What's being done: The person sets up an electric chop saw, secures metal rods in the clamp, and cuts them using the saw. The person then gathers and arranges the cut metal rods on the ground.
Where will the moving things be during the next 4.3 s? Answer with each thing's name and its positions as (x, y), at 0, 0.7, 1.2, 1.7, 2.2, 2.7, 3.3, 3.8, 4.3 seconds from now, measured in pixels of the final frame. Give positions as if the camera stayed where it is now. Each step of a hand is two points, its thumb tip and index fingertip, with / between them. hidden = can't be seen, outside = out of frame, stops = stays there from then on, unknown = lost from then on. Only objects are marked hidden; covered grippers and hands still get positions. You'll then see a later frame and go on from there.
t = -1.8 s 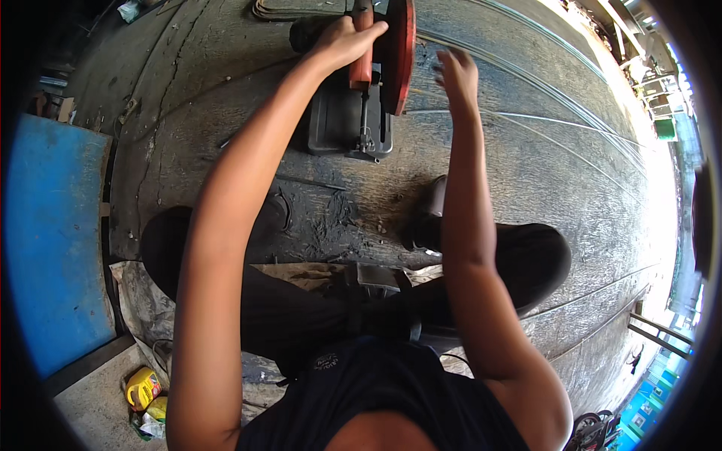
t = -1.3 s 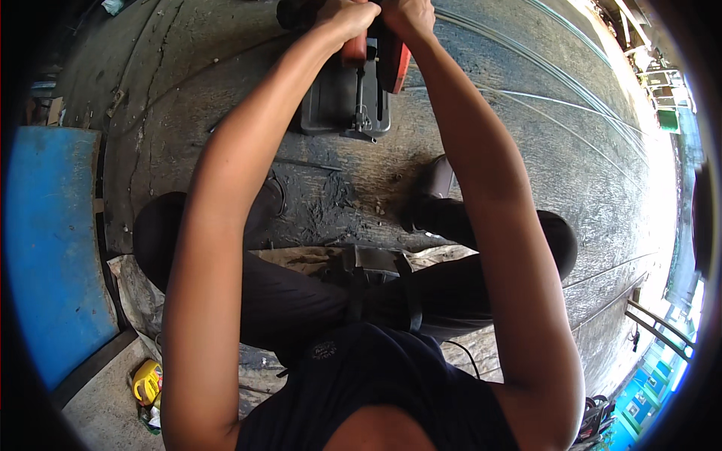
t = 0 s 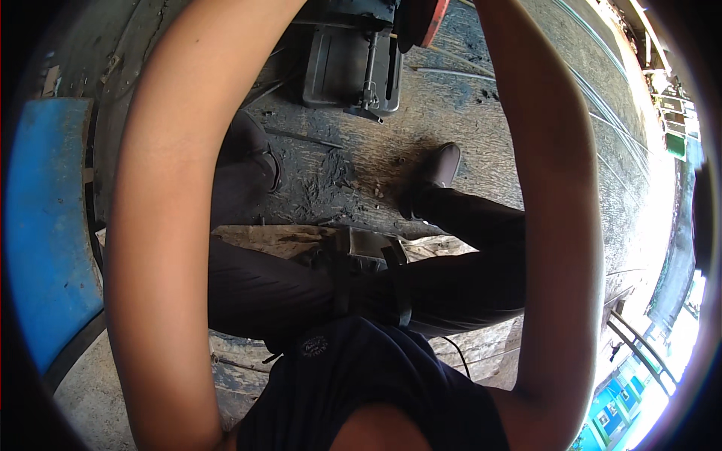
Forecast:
red and black chop saw: (384, 9) (385, 4) (386, 10) (387, 16) (386, 15) (385, 15) (391, 19) (392, 22) (384, 23)
left hand: outside outside outside outside/(389, 13) outside/(385, 15) outside/(374, 13) outside/(388, 14) (400, 0)/(393, 16) outside/(386, 15)

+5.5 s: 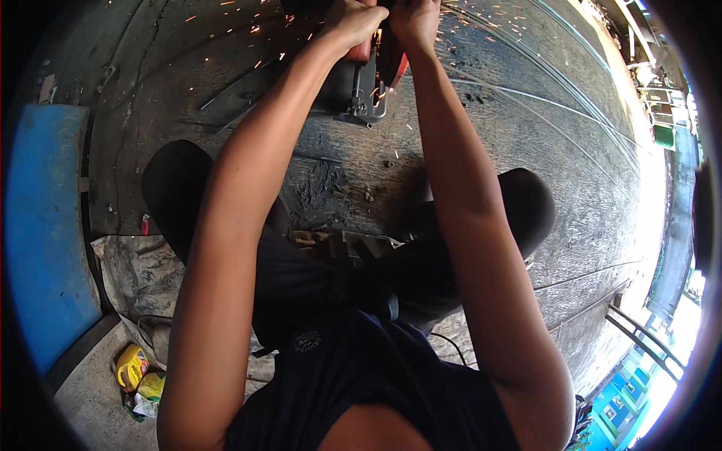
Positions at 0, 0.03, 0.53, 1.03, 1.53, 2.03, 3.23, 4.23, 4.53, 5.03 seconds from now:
red and black chop saw: (373, 34) (369, 34) (365, 35) (362, 37) (368, 37) (367, 36) (365, 38) (363, 41) (363, 42) (356, 48)
left hand: (377, 13)/(368, 29) (378, 12)/(371, 28) (369, 15)/(360, 31) (375, 15)/(369, 31) (379, 18)/(371, 36) (375, 16)/(364, 33) (377, 17)/(369, 35) (375, 19)/(356, 37) (374, 21)/(359, 39) (367, 32)/(350, 47)
right hand: outside outside outside outside outside outside outside outside (398, 1)/outside (393, 6)/outside

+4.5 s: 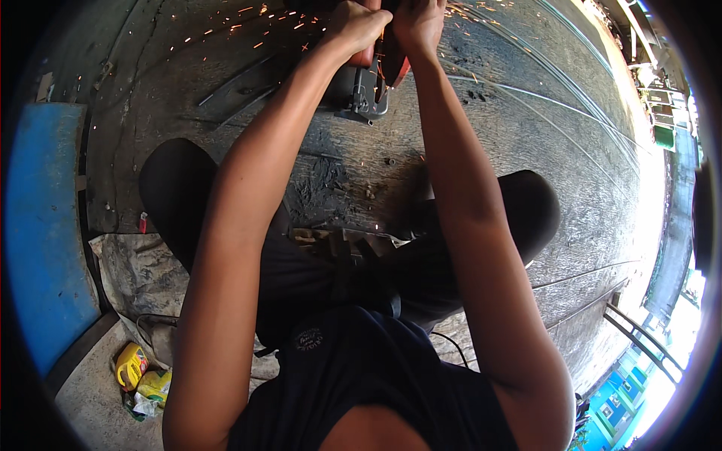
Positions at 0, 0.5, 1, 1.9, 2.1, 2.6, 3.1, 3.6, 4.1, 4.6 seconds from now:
red and black chop saw: (376, 37) (370, 42) (390, 22) outside outside outside outside stops
metal vise crank handle: (353, 117) (353, 117) (353, 117) (353, 117) (353, 117) (353, 117) (353, 117) (347, 114) (324, 124) (357, 124)
left hand: (384, 16)/(367, 33) (376, 27)/(358, 41) outside outside outside outside (259, 40)/(246, 27) (250, 61)/(237, 55) (238, 71)/(226, 61) (259, 60)/(245, 50)
right hand: outside (404, 1)/outside outside outside outside outside (365, 118)/(363, 123) (338, 112)/(352, 112) (342, 118)/(331, 120) (380, 118)/(379, 118)

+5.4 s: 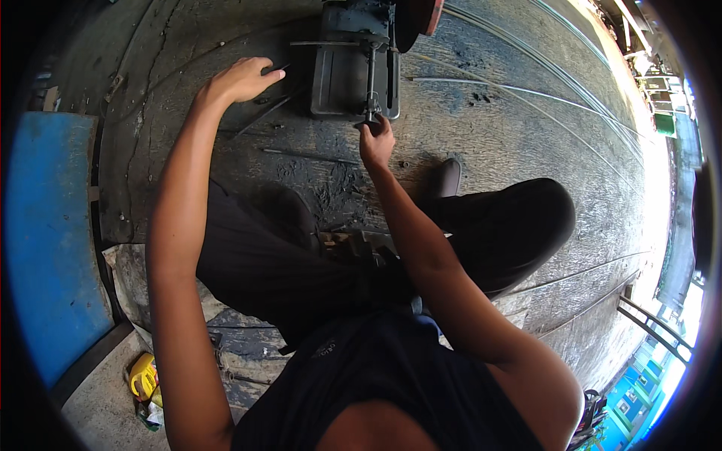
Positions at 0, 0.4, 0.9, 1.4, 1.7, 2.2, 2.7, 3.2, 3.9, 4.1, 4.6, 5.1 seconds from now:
red and black chop saw: (393, 6) (393, 6) (393, 6) (393, 6) (393, 6) (393, 6) (393, 6) (393, 6) (393, 6) (393, 6) (393, 6) outside
short metal rod: (337, 43) (337, 43) (327, 36) (323, 43) (329, 43) (331, 39) (326, 36) (318, 47) (327, 102) (344, 115) (525, 123) (549, 132)
left hand: (282, 74)/(266, 65) (264, 86)/(252, 74) (256, 85)/(243, 74) stops
right hand: (363, 125)/(378, 115) (348, 92)/(349, 87) (328, 51)/(325, 44) (329, 55)/(330, 51) (334, 51)/(332, 48) (340, 48)/(340, 44) (334, 55)/(335, 48) (322, 65)/(323, 58) (324, 105)/(327, 100) (327, 105)/(331, 100) (453, 62)/(441, 77) (489, 81)/(471, 92)

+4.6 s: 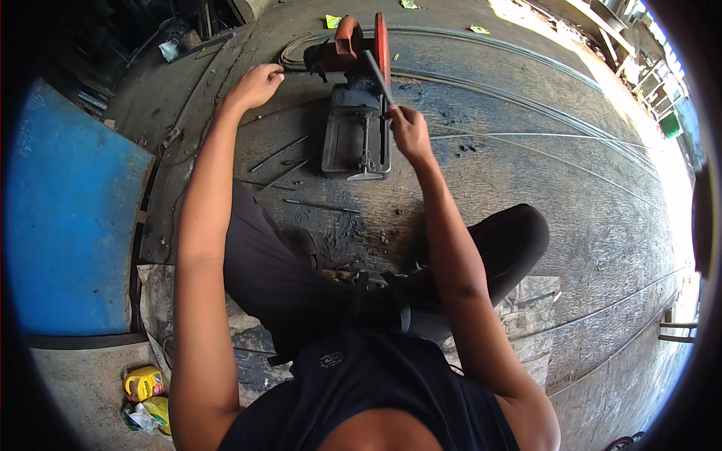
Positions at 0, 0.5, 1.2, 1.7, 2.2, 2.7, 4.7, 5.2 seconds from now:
red and black chop saw: (352, 56) (357, 53) (360, 64) (362, 65) (361, 68) (362, 71) (360, 75) (360, 77)
short metal rod: (395, 110) (437, 129) (422, 159) (415, 160) (402, 143) (402, 144) (406, 152) (403, 153)
left hand: (281, 75)/(280, 68) (341, 25)/(341, 37) (358, 21)/(359, 34) (361, 24)/(364, 36) (356, 31)/(358, 40) (355, 31)/(355, 39) (357, 25)/(359, 35) (358, 26)/(361, 37)
right hand: (391, 106)/(391, 121) (435, 118)/(425, 131) (420, 145)/(414, 156) (412, 147)/(405, 157) (397, 133)/(400, 145) (398, 134)/(398, 145) (403, 141)/(396, 153) (399, 141)/(395, 154)

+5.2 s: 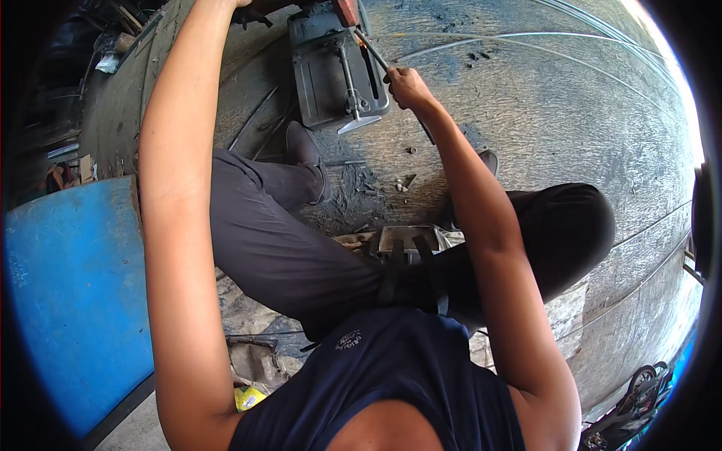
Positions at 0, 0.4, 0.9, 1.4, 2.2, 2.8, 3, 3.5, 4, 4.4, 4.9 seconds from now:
short metal rod: (397, 81) (398, 80) (399, 81) (402, 83) (415, 81) (412, 83) (411, 84) (421, 66) (418, 25) (419, 10) (441, 46)
right hand: (388, 68)/(387, 84) (388, 69)/(387, 85) (390, 70)/(393, 79) (395, 76)/(397, 82) (400, 72)/(398, 84) (403, 72)/(399, 85) (402, 73)/(397, 88) (406, 61)/(409, 60) (402, 27)/(417, 25) (401, 19)/(419, 16) (427, 46)/(446, 54)

